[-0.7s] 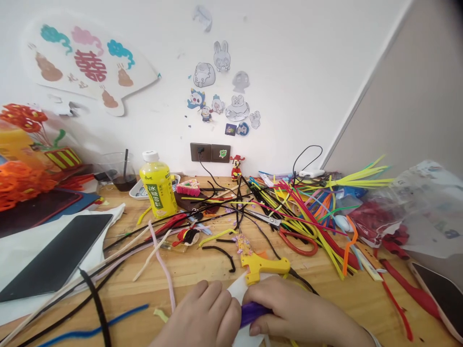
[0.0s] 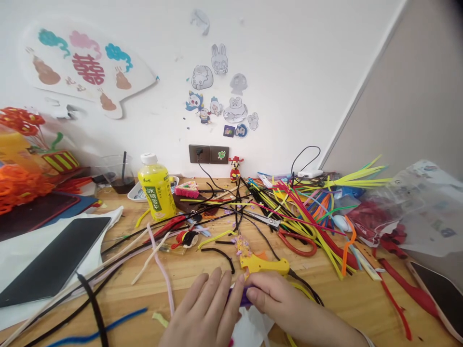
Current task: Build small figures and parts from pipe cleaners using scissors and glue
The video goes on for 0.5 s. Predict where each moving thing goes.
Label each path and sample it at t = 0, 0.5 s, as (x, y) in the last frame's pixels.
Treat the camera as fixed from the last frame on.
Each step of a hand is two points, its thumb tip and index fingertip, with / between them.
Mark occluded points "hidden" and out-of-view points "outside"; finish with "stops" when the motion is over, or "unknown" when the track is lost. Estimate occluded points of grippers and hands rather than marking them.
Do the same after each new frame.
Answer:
left hand: (234, 313)/(241, 283) (218, 304)/(230, 289)
right hand: (245, 290)/(245, 307) (243, 301)/(235, 291)

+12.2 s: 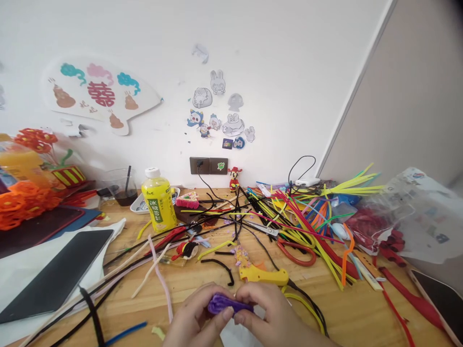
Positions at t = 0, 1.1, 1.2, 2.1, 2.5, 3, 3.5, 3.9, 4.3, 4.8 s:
purple pipe cleaner bundle: (230, 306) (219, 295) (213, 291) (205, 281) (197, 283) (188, 286) (185, 279) (190, 284) (176, 258) (173, 264)
bunch of magenta pipe cleaners: hidden hidden hidden (295, 212) (297, 214) (300, 216) (298, 215) (295, 204) (243, 241) (236, 238)
left hand: (233, 307)/(233, 303) (220, 289)/(221, 289) (219, 286)/(221, 294) (216, 272)/(214, 277) (207, 266)/(197, 293) (198, 265)/(190, 292) (194, 256)/(186, 284) (200, 258)/(196, 283) (194, 257)/(186, 244) (183, 243)/(184, 248)
right hand: (235, 317)/(232, 309) (264, 256)/(260, 257) (297, 230)/(295, 228) (320, 229)/(317, 222) (318, 230)/(315, 220) (319, 227)/(317, 217) (305, 228)/(306, 228) (308, 222)/(304, 221) (282, 237)/(273, 238) (273, 246)/(262, 244)

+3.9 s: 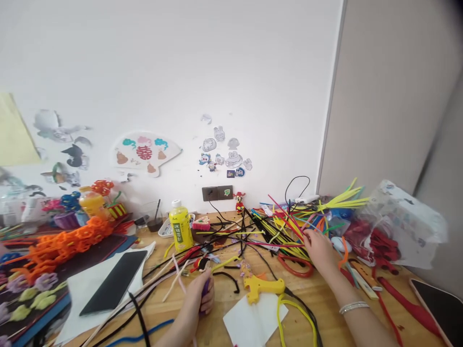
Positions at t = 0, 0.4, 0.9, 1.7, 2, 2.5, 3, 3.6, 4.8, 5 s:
purple pipe cleaner bundle: (205, 287) (195, 270) (193, 273) (197, 275) (190, 269) (202, 278) (188, 273) (189, 273) (210, 295) (211, 297)
bunch of magenta pipe cleaners: (293, 221) (248, 255) (240, 251) (227, 271) (219, 277) (235, 257) (240, 252) (242, 255) (229, 293) (232, 296)
single magenta pipe cleaner: hidden hidden hidden hidden hidden (298, 230) (292, 224) (284, 216) hidden hidden
left hand: (212, 266)/(211, 289) (208, 269)/(202, 259) (200, 257)/(201, 261) (214, 268)/(206, 255) (210, 266)/(200, 263) (215, 264)/(214, 269) (200, 258)/(196, 259) (201, 259)/(198, 260) (225, 272)/(219, 297) (226, 273)/(219, 295)
right hand: (306, 237)/(303, 236) (280, 250)/(272, 251) (269, 257)/(261, 256) (258, 269)/(250, 267) (252, 274)/(252, 275) (255, 268)/(253, 270) unknown

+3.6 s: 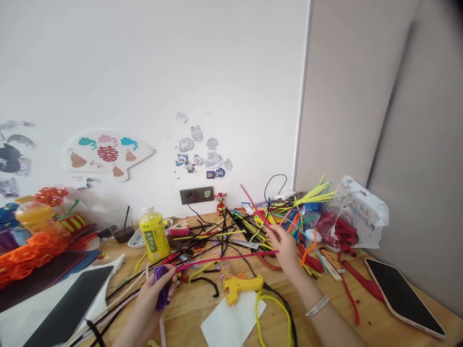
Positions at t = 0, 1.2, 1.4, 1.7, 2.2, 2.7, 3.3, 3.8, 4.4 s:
purple pipe cleaner bundle: (161, 286) (185, 307) (186, 308) (187, 307) (185, 307) (186, 307) stops
bunch of magenta pipe cleaners: (221, 258) (206, 300) (209, 303) (210, 306) (210, 306) (211, 306) (209, 305) (211, 304) (207, 297)
pair of magenta pipe cleaners: hidden (272, 221) (276, 226) (278, 226) (263, 221) (269, 219) (284, 232) (244, 222) hidden
left hand: (176, 268)/(173, 270) (201, 279)/(195, 306) (203, 280)/(195, 304) (201, 281)/(194, 303) (201, 280)/(194, 301) (200, 281)/(195, 303) (201, 281)/(194, 302) (203, 281)/(196, 300) (201, 284)/(202, 282)
right hand: (268, 231)/(264, 231) (270, 240)/(265, 242) (287, 238)/(283, 240) (286, 236)/(283, 234) (273, 234)/(274, 239) (281, 232)/(278, 231) (288, 240)/(289, 242) (255, 242)/(251, 247) (219, 304)/(213, 315)

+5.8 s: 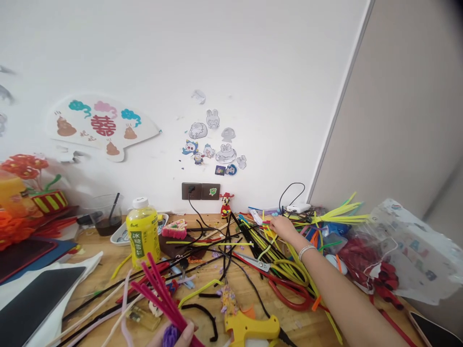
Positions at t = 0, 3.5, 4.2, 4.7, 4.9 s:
bunch of magenta pipe cleaners: hidden hidden hidden (230, 295) (293, 265)
bent magenta pipe cleaner: hidden (279, 196) (195, 302) hidden hidden
right hand: (269, 227)/(271, 224) (281, 182)/(276, 185) (208, 307)/(207, 315) (220, 291)/(220, 293) (268, 247)/(267, 248)

